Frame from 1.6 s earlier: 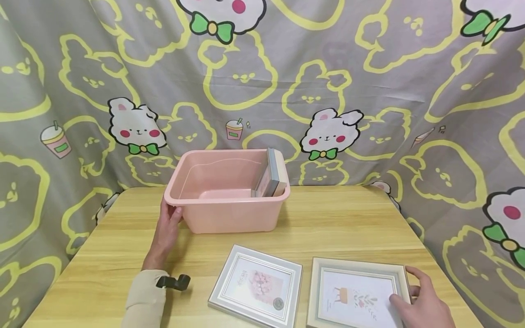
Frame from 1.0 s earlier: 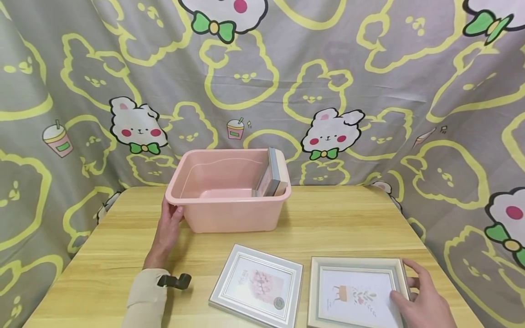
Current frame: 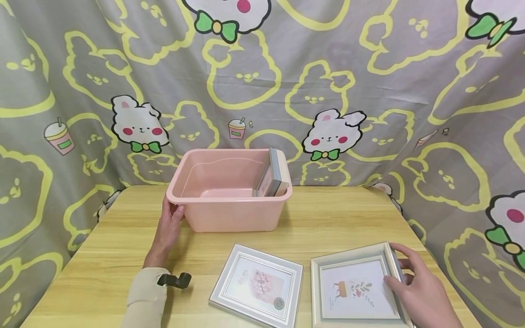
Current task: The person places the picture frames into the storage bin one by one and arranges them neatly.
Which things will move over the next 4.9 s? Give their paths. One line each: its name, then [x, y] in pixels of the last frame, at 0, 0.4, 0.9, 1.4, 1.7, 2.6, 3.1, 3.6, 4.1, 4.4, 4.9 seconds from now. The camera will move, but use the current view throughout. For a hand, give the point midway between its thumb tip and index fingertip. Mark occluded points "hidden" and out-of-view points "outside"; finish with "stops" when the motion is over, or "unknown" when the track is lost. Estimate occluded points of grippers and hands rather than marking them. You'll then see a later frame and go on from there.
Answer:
cream and blue picture frame with deer print: [355, 290] [354, 287] [353, 283] [348, 281] [346, 280] [344, 277] [341, 264] [332, 252] [325, 236] [324, 228] [322, 216]
right hand: [391, 261] [382, 253] [371, 246] [359, 243] [353, 242] [347, 239] [344, 224] [337, 211] [329, 197] [330, 188] [328, 176]

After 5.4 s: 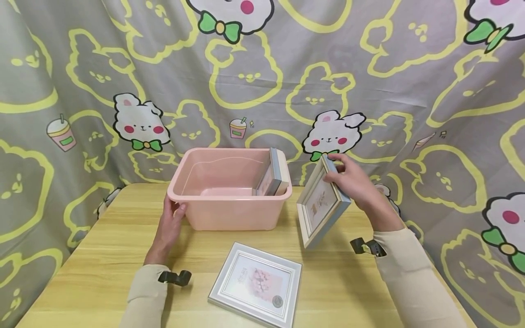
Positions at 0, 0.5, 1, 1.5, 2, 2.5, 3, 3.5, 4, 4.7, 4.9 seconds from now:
cream and blue picture frame with deer print: [322, 202] [321, 193] [321, 185] [321, 181] [324, 174] [323, 164] [322, 157] [316, 151] [308, 147] [298, 145] [298, 144]
right hand: [327, 165] [326, 156] [326, 146] [327, 141] [330, 133] [329, 122] [329, 114] [324, 107] [318, 101] [311, 101] [311, 99]

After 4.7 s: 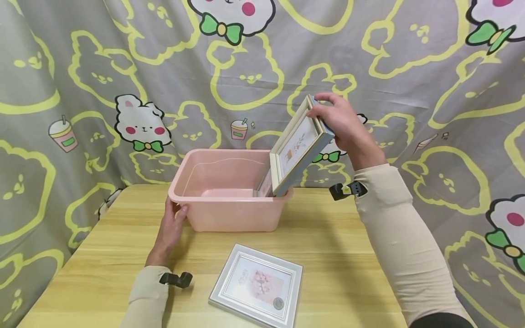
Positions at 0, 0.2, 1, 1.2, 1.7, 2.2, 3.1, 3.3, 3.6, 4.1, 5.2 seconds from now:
cream and blue picture frame with deer print: [299, 146] [299, 145] [290, 144] [289, 143] [284, 144] [281, 147] [276, 155] [274, 157] [272, 159] [269, 163] [264, 169]
right hand: [313, 102] [312, 100] [306, 102] [304, 102] [299, 105] [296, 110] [289, 121] [286, 124] [284, 127] [280, 134] [273, 143]

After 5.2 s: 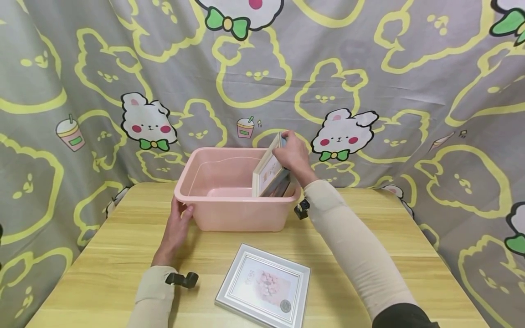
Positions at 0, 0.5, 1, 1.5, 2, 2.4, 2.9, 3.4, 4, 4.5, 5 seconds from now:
cream and blue picture frame with deer print: [271, 169] [268, 170] [267, 173] [264, 174] [264, 175] [262, 177] [261, 178] [262, 177] stops
right hand: [281, 142] [280, 144] [277, 148] [275, 151] [273, 157] [272, 161] [271, 159] [271, 157] [270, 167] [269, 179] [269, 185]

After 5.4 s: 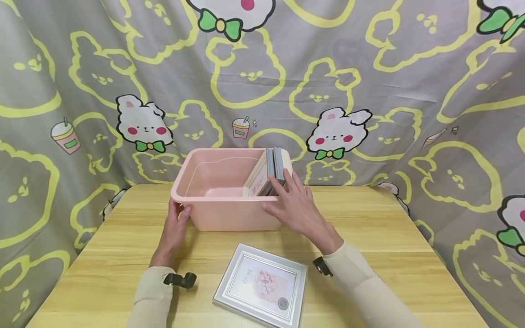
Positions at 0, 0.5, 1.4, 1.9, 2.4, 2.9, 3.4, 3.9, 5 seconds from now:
white picture frame with pink flower print: [262, 284] [262, 284] [262, 284] [262, 284] [262, 284] [262, 284] [262, 284] [263, 283] [273, 274]
right hand: [266, 191] [270, 204] [282, 236] [288, 255] [295, 267] [296, 271] [297, 269] [297, 265] [299, 252]

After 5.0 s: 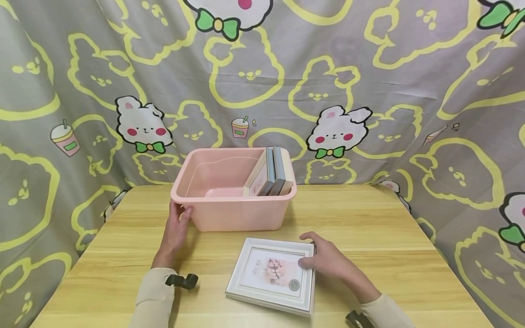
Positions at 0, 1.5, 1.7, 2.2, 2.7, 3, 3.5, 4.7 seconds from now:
white picture frame with pink flower print: [273, 273] [290, 257] [292, 255] [296, 255] [301, 254] [309, 253] [320, 248] [328, 217]
right hand: [300, 252] [317, 234] [320, 233] [322, 230] [323, 225] [324, 220] [329, 212] [342, 181]

